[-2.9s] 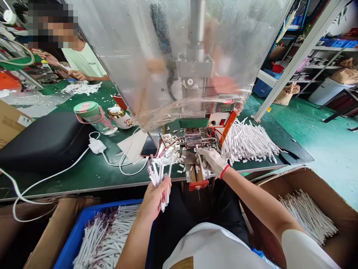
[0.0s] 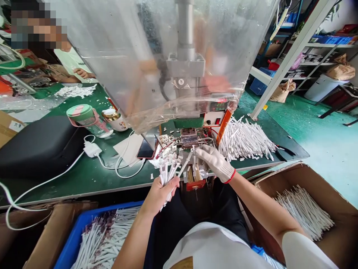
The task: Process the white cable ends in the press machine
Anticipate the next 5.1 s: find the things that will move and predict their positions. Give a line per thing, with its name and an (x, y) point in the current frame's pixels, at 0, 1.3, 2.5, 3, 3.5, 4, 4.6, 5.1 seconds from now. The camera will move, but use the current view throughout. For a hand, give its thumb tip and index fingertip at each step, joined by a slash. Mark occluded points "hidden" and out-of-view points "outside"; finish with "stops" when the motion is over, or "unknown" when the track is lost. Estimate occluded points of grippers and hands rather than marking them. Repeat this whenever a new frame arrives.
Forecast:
bundle of white cables: (167, 178) (168, 169) (183, 172) (182, 162) (182, 162) (155, 179) (154, 182) (176, 174)
white cable: (196, 164) (177, 161) hidden hidden hidden hidden hidden hidden
white cable: hidden (203, 162) (196, 161) (196, 161) (189, 158) (165, 179) (166, 174) hidden
left hand: (180, 175)/(177, 188) (179, 166)/(178, 175) (191, 175)/(189, 185) (195, 164)/(190, 164) (192, 160)/(188, 170) (167, 175)/(169, 177) (167, 178)/(169, 189) (188, 179)/(185, 187)
right hand: (194, 150)/(198, 157) (201, 155)/(206, 163) (202, 153)/(206, 162) unknown

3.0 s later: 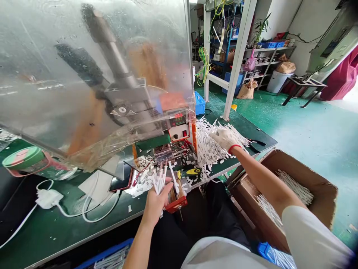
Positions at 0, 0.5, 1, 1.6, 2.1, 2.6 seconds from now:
bundle of white cables: (159, 183) (156, 185) (124, 216) (124, 219) (150, 201) (150, 188)
white cable: (173, 178) (164, 178) (136, 211) (138, 206) hidden hidden
left hand: (172, 182)/(170, 182) (167, 180)/(165, 191) (138, 207)/(144, 207) (140, 210)/(145, 221) (163, 203)/(163, 212) (162, 184)/(162, 194)

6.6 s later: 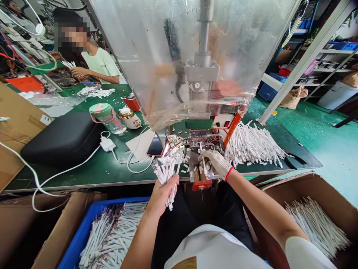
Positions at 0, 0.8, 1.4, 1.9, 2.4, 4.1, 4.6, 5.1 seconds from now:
bundle of white cables: (166, 176) (182, 168) (194, 161) (173, 168) (163, 179) (197, 159) (190, 161) (160, 174)
white cable: (204, 164) (205, 162) (204, 161) (188, 163) (177, 167) hidden hidden hidden
left hand: (179, 175)/(176, 185) (194, 173)/(188, 185) (205, 161)/(201, 168) (185, 168)/(184, 175) (176, 175)/(177, 183) (205, 163)/(199, 171) (199, 163)/(197, 170) (171, 174)/(175, 182)
right hand: (200, 151)/(199, 160) (235, 141)/(233, 146) (258, 138)/(262, 139) (260, 133)/(260, 134) (200, 153)/(203, 158) (265, 143)/(268, 141) unknown

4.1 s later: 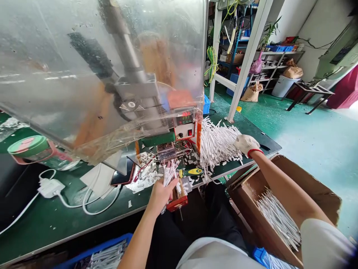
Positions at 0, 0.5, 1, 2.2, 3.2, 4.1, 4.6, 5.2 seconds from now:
bundle of white cables: (169, 176) (156, 184) (119, 213) (145, 207) (165, 175) (128, 218) (146, 203) (153, 188)
white cable: hidden hidden (188, 185) (167, 186) (173, 176) (141, 210) hidden hidden
white cable: hidden hidden hidden hidden hidden (179, 174) (173, 180) (174, 178)
left hand: (178, 178)/(173, 189) (166, 184)/(167, 191) (132, 208)/(142, 214) (156, 206)/(159, 215) (174, 173)/(175, 181) (140, 206)/(145, 221) (157, 199)/(159, 209) (166, 184)/(165, 189)

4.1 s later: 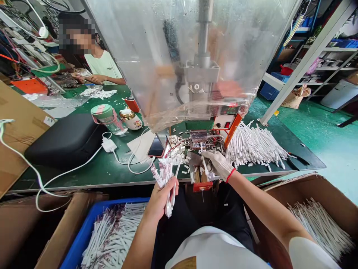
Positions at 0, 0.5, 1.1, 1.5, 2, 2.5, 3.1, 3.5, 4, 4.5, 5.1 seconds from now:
bundle of white cables: (166, 182) (180, 175) (184, 166) (194, 160) (169, 171) (161, 182) (167, 182) (183, 178) (193, 164) (180, 165) (162, 183)
white cable: hidden hidden hidden hidden hidden (203, 165) (203, 164) (201, 163) (201, 163) (190, 163) (174, 177)
white cable: hidden hidden hidden hidden hidden hidden hidden hidden hidden (218, 166) (203, 165)
left hand: (176, 176)/(176, 189) (190, 175)/(189, 184) (196, 166)/(193, 170) (204, 161)/(201, 168) (179, 173)/(179, 182) (173, 179)/(173, 188) (179, 181)/(178, 191) (194, 182)/(186, 192) (202, 166)/(199, 167) (192, 165)/(191, 172) (176, 178)/(176, 187)
right hand: (201, 152)/(203, 157) (199, 158)/(204, 163) (259, 145)/(261, 146) (259, 139)/(263, 136) (254, 138)/(255, 139) (201, 154)/(205, 159) (201, 152)/(206, 157) (210, 158)/(213, 166) (259, 139)/(261, 140) (215, 157)/(219, 163) (199, 152)/(204, 158)

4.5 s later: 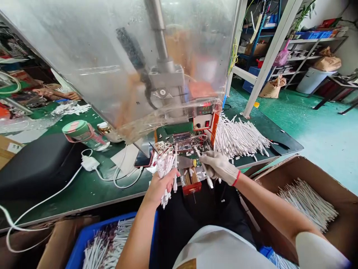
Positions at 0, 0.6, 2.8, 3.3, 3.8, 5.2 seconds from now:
bundle of white cables: (165, 172) (149, 194) (156, 181) (154, 185) (150, 192) (153, 189)
white cable: (176, 167) (161, 185) hidden hidden hidden hidden
white cable: (204, 166) (191, 167) (171, 175) (168, 178) (164, 185) (175, 173)
left hand: (177, 169)/(178, 177) (162, 186)/(165, 194) (172, 177)/(172, 182) (167, 182)/(169, 186) (165, 186)/(166, 189) (171, 184)/(170, 189)
right hand: (200, 158)/(205, 162) (186, 155)/(191, 160) (245, 125)/(246, 129) (190, 159)/(193, 169) (187, 156)/(190, 165) unknown

